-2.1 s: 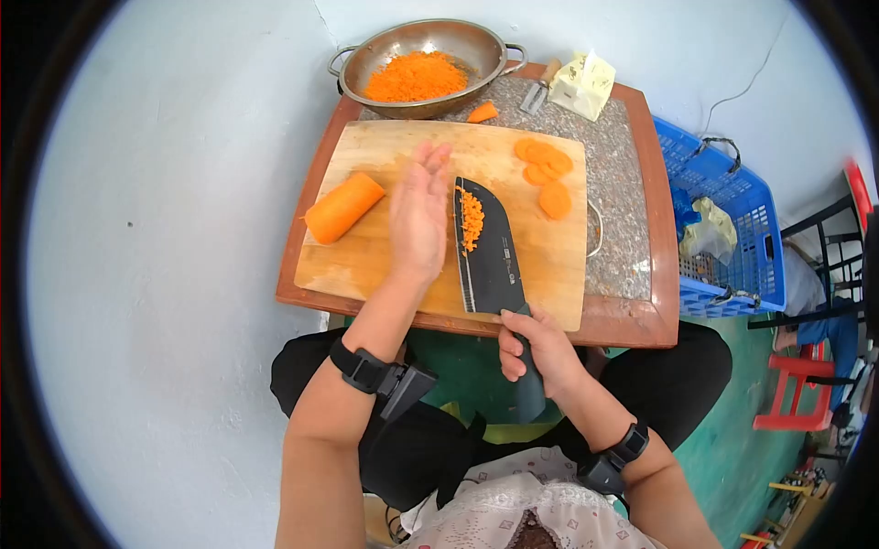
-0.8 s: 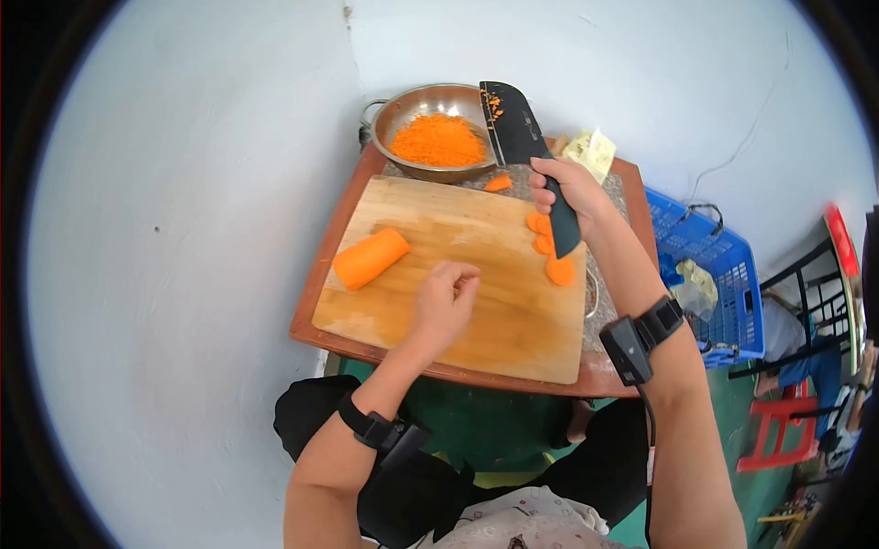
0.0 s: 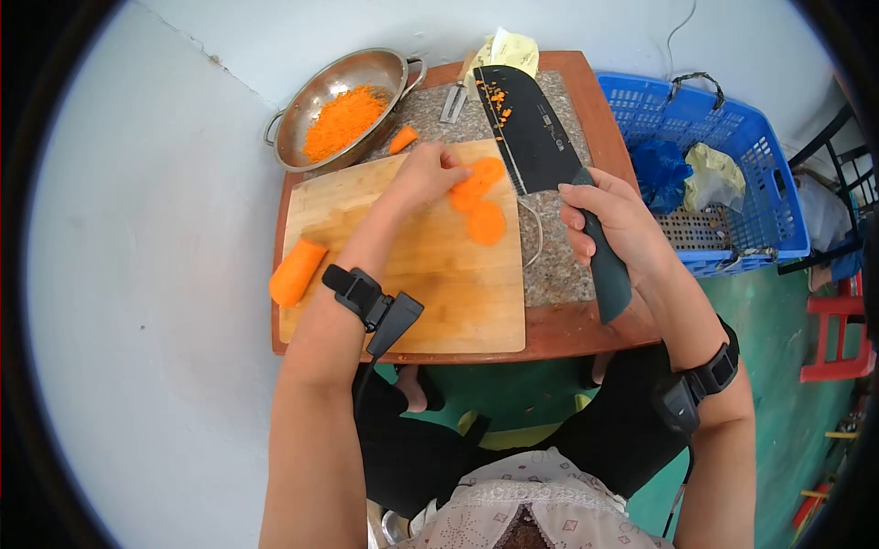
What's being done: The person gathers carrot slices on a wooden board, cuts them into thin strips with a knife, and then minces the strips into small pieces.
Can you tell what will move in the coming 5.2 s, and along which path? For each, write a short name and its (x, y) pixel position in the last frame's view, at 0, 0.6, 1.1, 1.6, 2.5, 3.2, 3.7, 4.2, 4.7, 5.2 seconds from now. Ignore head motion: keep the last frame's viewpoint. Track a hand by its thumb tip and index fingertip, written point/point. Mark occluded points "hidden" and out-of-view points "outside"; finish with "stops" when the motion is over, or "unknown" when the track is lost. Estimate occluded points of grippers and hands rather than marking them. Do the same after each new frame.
black kitchen knife: (547, 167) (463, 261) (436, 292) (447, 290) (445, 289) (449, 290) (432, 287) (446, 294) (429, 290) (448, 296)
carrot slice: (463, 183) (421, 278) stops
left hand: (467, 172)/(452, 172) (414, 270)/(405, 276) (421, 302)/(423, 287) stops
right hand: (561, 186)/(569, 194) (493, 287)/(508, 289) (495, 327)/(493, 317) (511, 328)/(506, 316) (505, 322)/(505, 313) (510, 322)/(509, 315) (490, 320)/(490, 309) (507, 325)/(507, 316) (489, 319)/(487, 309) (505, 327)/(508, 319)

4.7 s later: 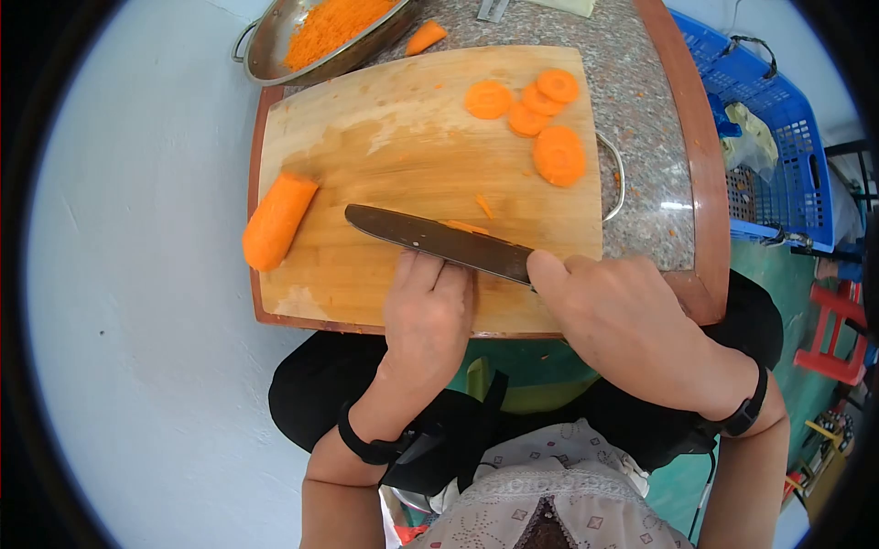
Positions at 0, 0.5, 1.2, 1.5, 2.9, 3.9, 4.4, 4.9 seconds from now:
black kitchen knife: (481, 253) (512, 264) (498, 265) (494, 260) (495, 268) (493, 274) (456, 248) (509, 278)
carrot slice: (466, 226) (470, 228) (474, 229) (474, 228) (475, 227) (477, 225) (482, 223) (492, 223)
left hand: (457, 270)/(466, 249) (458, 272)/(467, 252) (458, 275)/(466, 256) (455, 276)/(465, 256) (452, 291)/(462, 263) (454, 295)/(462, 265) (454, 284)/(466, 262) (451, 297)/(460, 267)
right hand: (567, 300)/(570, 288) (593, 315)/(602, 307) (578, 315)/(587, 306) (578, 310)/(583, 300) (569, 318)/(586, 304) (572, 326)/(586, 313) (532, 290)/(537, 274) (590, 328)/(596, 315)

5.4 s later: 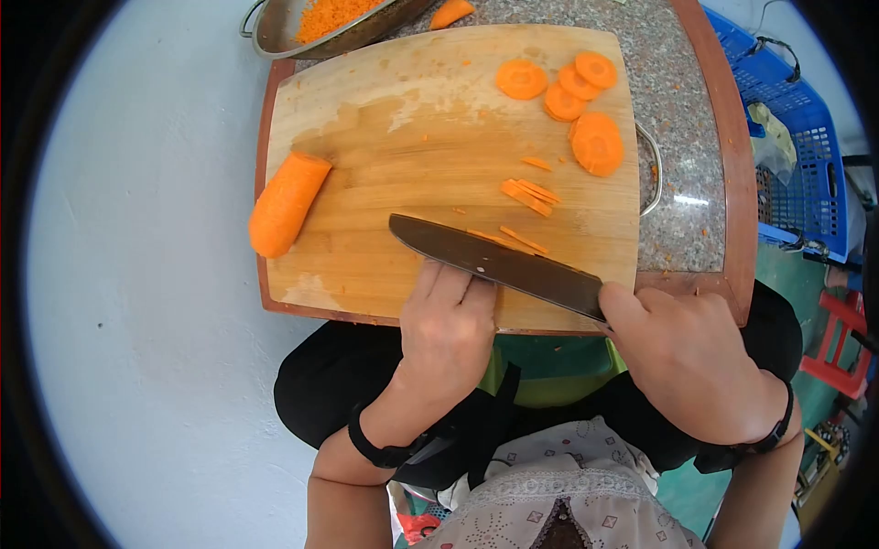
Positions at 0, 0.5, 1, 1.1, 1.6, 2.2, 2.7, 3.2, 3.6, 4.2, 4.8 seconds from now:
black kitchen knife: (541, 279) (512, 273) (541, 284) (540, 282) (488, 253) (509, 271) (519, 274) (512, 278) (560, 196) (625, 176) (607, 194)
carrot slice: (521, 217) (524, 217) (521, 218) (522, 218) (526, 211) (525, 215) (525, 217) (524, 218) (543, 221) (550, 232) (550, 232)
left hand: (479, 299)/(488, 266) (477, 286)/(492, 270) (477, 305)/(486, 271) (477, 308)/(485, 273) (481, 290)/(493, 266) (476, 303)/(489, 270) (478, 305)/(488, 267) (477, 310)/(488, 279) (497, 266)/(507, 247) (487, 148)/(483, 141) (408, 121)/(512, 129)
right hand: (626, 331)/(631, 323) (587, 325)/(603, 311) (627, 342)/(630, 330) (624, 340)/(627, 325) (570, 312)/(579, 293) (586, 328)/(598, 313) (590, 329)/(613, 312) (589, 332)/(603, 319) (608, 260)/(635, 246) (644, 236)/(657, 243) (660, 200)/(640, 224)

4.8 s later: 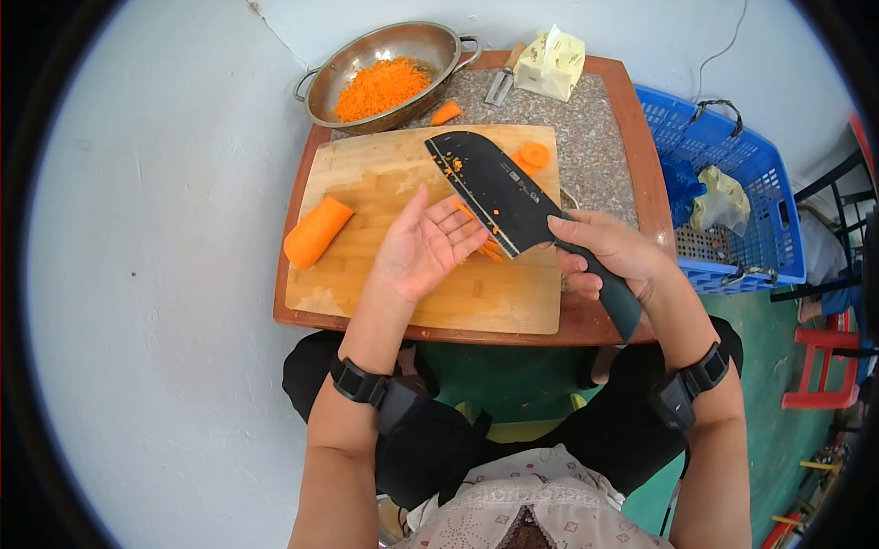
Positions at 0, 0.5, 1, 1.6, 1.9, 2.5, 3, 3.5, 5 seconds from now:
black kitchen knife: (519, 220) (553, 196) (575, 203) (534, 229) (518, 244) (502, 245) (496, 233) (493, 243) (486, 236)
carrot slice: (489, 248) (494, 245) (494, 242) (492, 238) (479, 236) (467, 239) stops
left hand: (413, 182)/(472, 191) (477, 234)/(486, 216) (482, 258)/(495, 212) (487, 243)/(478, 230) (479, 248)/(463, 225) (467, 256)/(461, 237) (465, 254)/(464, 246) stops
right hand: (549, 218)/(544, 238) (571, 215)/(573, 231) (590, 229)/(591, 244) (565, 269)/(572, 262) (555, 290)/(562, 283) (542, 293)/(549, 284) (532, 281)/(544, 268) (525, 278)/(540, 272) (513, 270)/(533, 268)

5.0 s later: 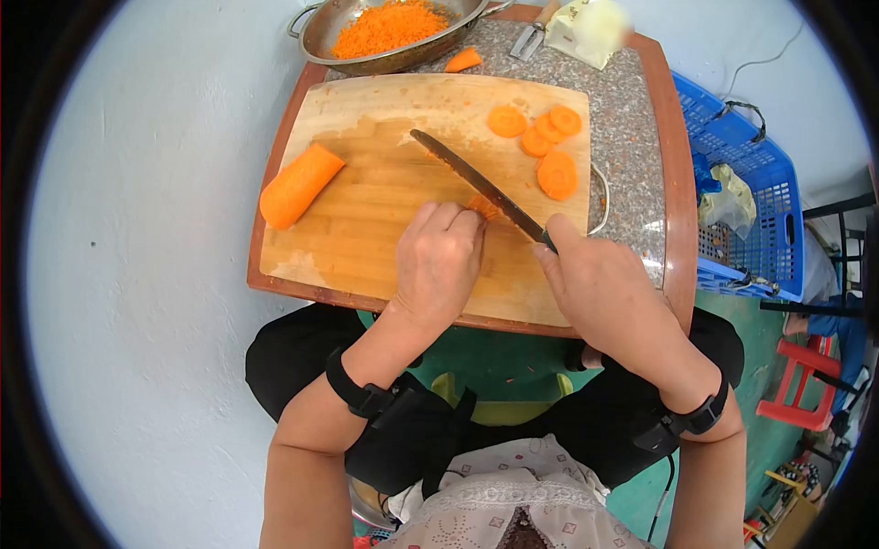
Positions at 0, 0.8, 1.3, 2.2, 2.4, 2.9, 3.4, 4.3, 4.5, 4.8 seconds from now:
black kitchen knife: (511, 210) (505, 207) (510, 207) (512, 240) (501, 227) (503, 231) (493, 203) (496, 233) (486, 211) (503, 228)
right hand: (539, 255)/(562, 255) (539, 260)/(562, 258) (544, 261)/(570, 260) (564, 302)/(570, 298) (556, 288)/(561, 279) (549, 287)/(563, 282) (530, 253)/(546, 243) (538, 295)/(555, 284) (527, 262)/(543, 251) (542, 282)/(565, 276)

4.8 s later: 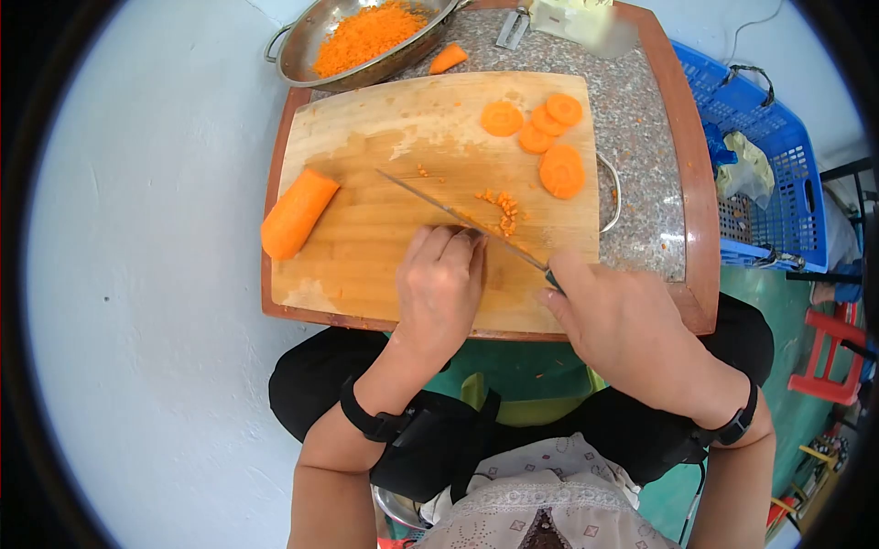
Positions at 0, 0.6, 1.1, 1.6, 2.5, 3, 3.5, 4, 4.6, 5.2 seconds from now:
black kitchen knife: (503, 243) (486, 240) (496, 241) (498, 255) (502, 256) (477, 224) (493, 256) (474, 237) (488, 258) (486, 252)
left hand: (471, 244)/(471, 241) (468, 252)/(469, 243) (469, 246)/(471, 236) (468, 251)/(468, 243) (466, 251)/(468, 245) (469, 251)/(472, 242) (459, 254)/(460, 244) (464, 253)/(471, 247) (463, 255)/(465, 249) (458, 258)/(462, 252)
right hand: (550, 298)/(574, 288) (536, 302)/(553, 289) (540, 293)/(565, 282) (550, 314)/(571, 304) (546, 312)/(574, 303) (519, 275)/(541, 263) (537, 312)/(565, 303) (520, 291)/(539, 279) (533, 317)/(557, 305) (527, 306)/(554, 293)

